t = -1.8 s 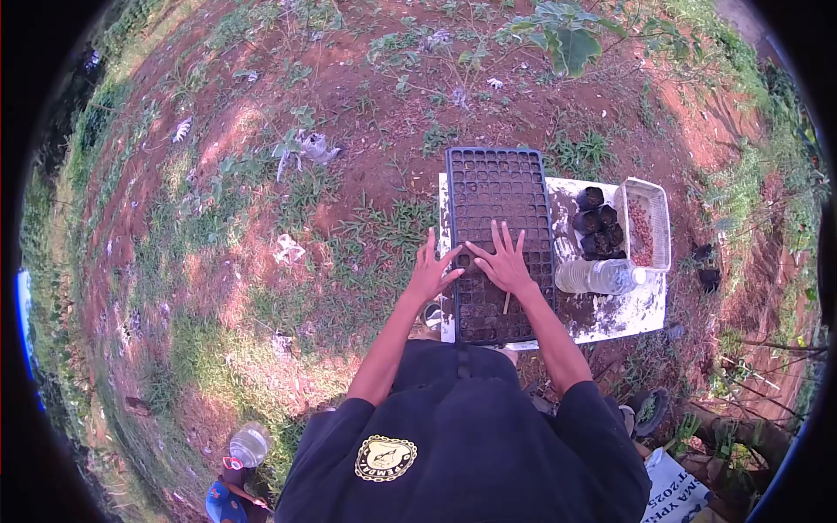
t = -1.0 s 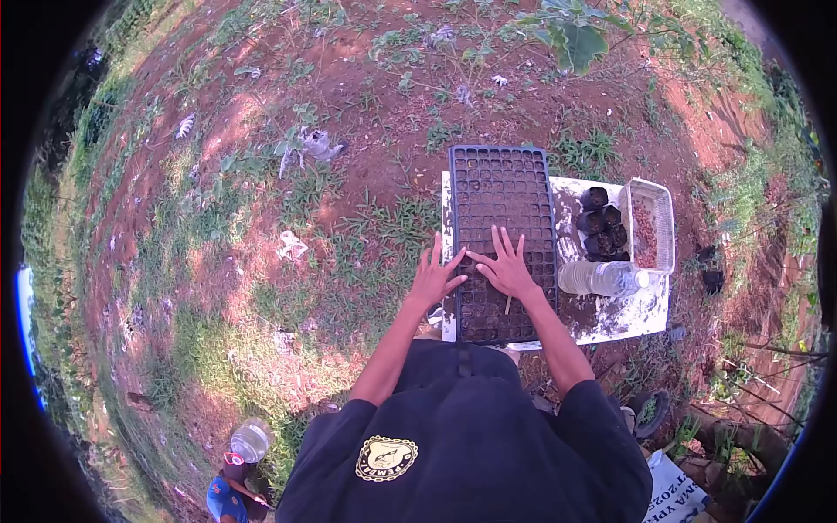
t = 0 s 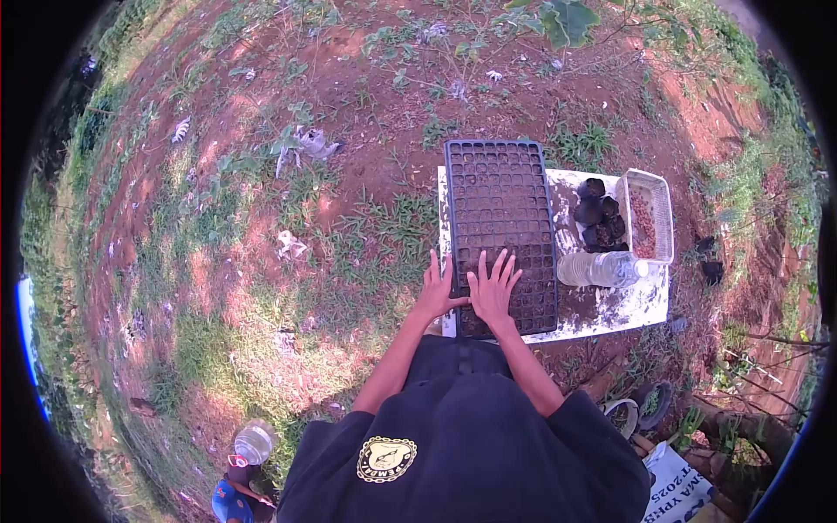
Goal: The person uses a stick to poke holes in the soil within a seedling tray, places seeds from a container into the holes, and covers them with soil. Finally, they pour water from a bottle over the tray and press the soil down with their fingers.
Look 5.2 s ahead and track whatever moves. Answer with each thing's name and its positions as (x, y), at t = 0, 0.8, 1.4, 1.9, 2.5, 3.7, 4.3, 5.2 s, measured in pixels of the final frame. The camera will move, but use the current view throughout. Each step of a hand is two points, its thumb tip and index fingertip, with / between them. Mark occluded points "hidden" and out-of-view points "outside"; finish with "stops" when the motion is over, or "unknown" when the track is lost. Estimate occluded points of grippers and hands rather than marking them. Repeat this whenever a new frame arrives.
right hand: (471, 274)/(483, 251) (475, 273)/(478, 251) (471, 284)/(465, 268) (474, 279)/(466, 261) (472, 272)/(473, 249) (475, 254)/(474, 236) (471, 250)/(466, 243) (471, 246)/(468, 238)

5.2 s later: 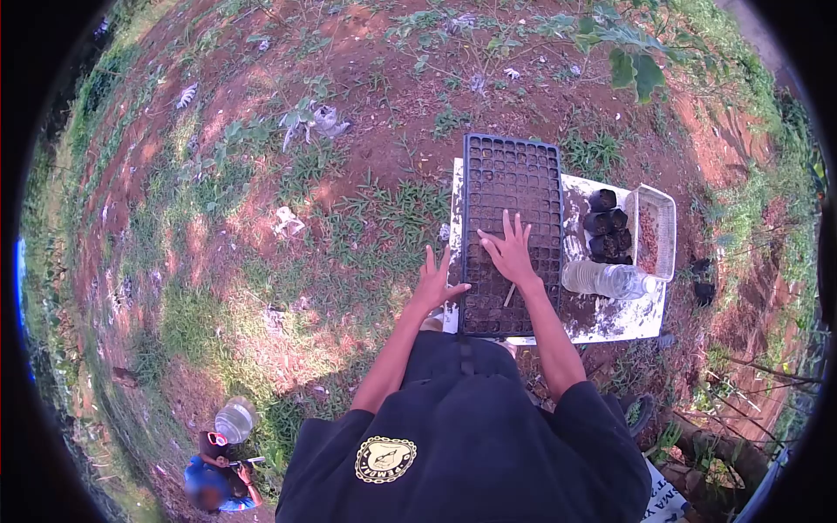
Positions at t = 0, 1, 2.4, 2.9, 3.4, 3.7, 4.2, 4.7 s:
clear plastic water bottle with white cap: (608, 280) (608, 280) (625, 301) (591, 301) (524, 309) (525, 308) (520, 300) (522, 295)
right hand: (483, 242)/(480, 234) (471, 264)/(473, 249) (607, 294)/(636, 295) (570, 311)/(592, 287) (518, 327)/(521, 282) (519, 321)/(519, 279) (515, 311)/(513, 269) (516, 307)/(512, 266)

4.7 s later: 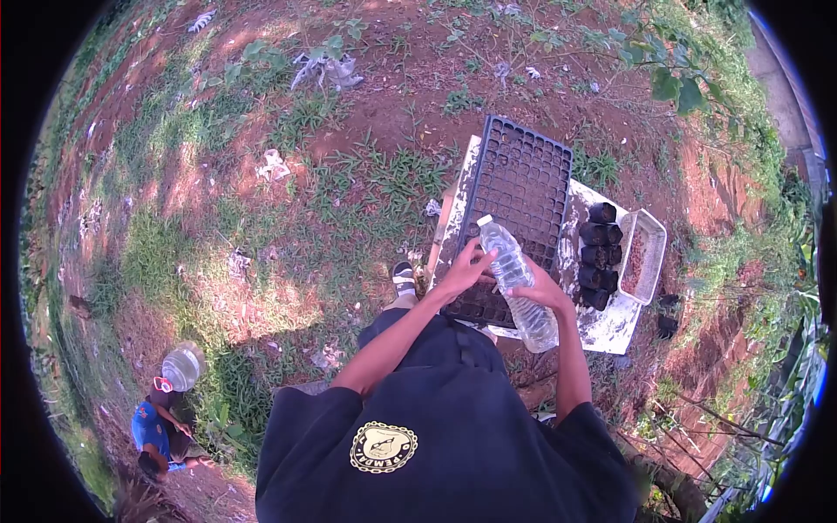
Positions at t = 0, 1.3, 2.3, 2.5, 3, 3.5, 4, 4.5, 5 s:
clear plastic water bottle with white cap: (519, 284) (572, 288) (607, 299) stops
thin wooden stick: (509, 267) (509, 267) (501, 265) (502, 258) (547, 281) (537, 289) (537, 285) (545, 282) (555, 287)
left hand: (493, 251)/(491, 242) (521, 274)/(515, 246) (499, 291)/(491, 284) (505, 288)/(496, 277) (542, 315)/(539, 309) (460, 265)/(443, 253) (454, 258)/(442, 255) (452, 253)/(435, 241) (494, 295)/(503, 261)
right hand: (510, 294)/(511, 254) (540, 311)/(563, 263) (566, 306)/(587, 291) (572, 319)/(589, 308) (546, 301)/(543, 299) (540, 299)/(542, 299) (539, 295)/(538, 296) (543, 298)/(545, 298) (553, 302)/(562, 284)

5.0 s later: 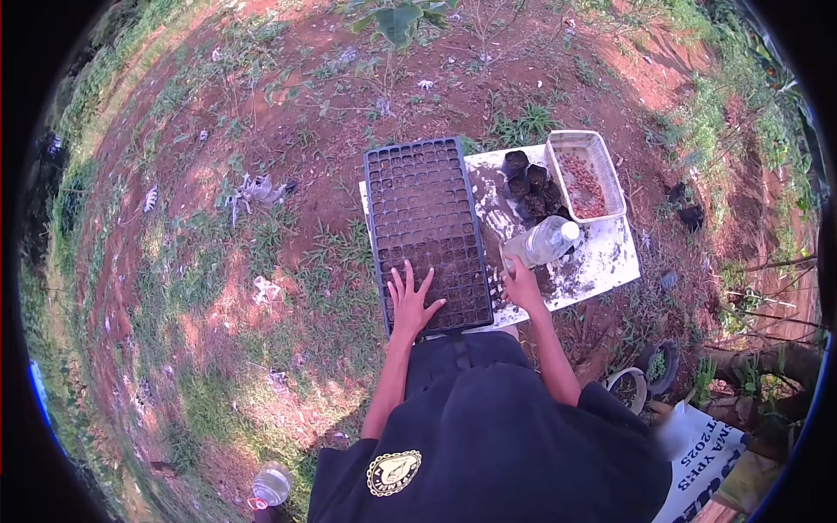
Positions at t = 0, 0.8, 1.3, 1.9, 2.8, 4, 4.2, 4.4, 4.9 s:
thin wooden stick: (504, 261) (490, 254) (475, 233) stops
left hand: (444, 302)/(432, 270) (474, 276)/(467, 239) (480, 266)/(465, 237) stops
right hand: (504, 276)/(504, 254) (495, 260)/(490, 247) (487, 237)/(479, 232) (474, 230)/(476, 227) stops

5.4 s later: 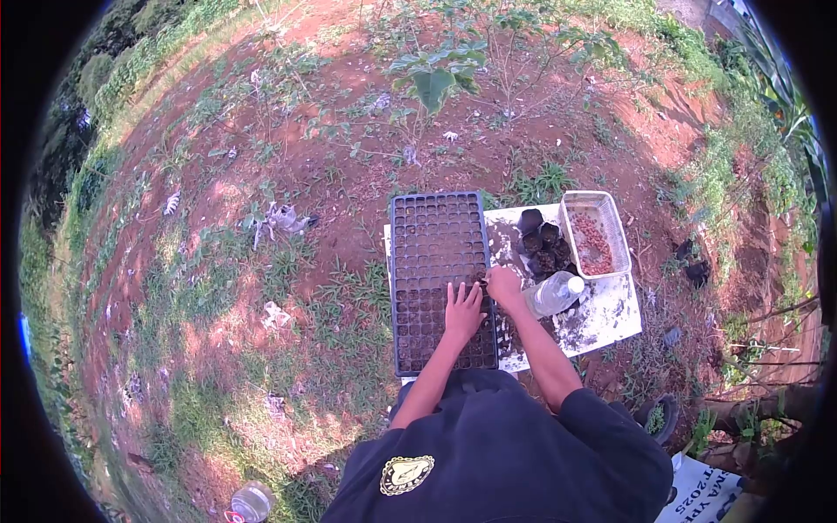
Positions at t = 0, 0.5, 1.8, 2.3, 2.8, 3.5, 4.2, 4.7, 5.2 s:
left hand: (485, 316)/(479, 288) (484, 316)/(479, 288) (484, 317)/(479, 288) (483, 317)/(479, 288) (484, 317)/(478, 288) (484, 315)/(475, 288) (472, 314)/(461, 284) (475, 321)/(461, 284) unknown

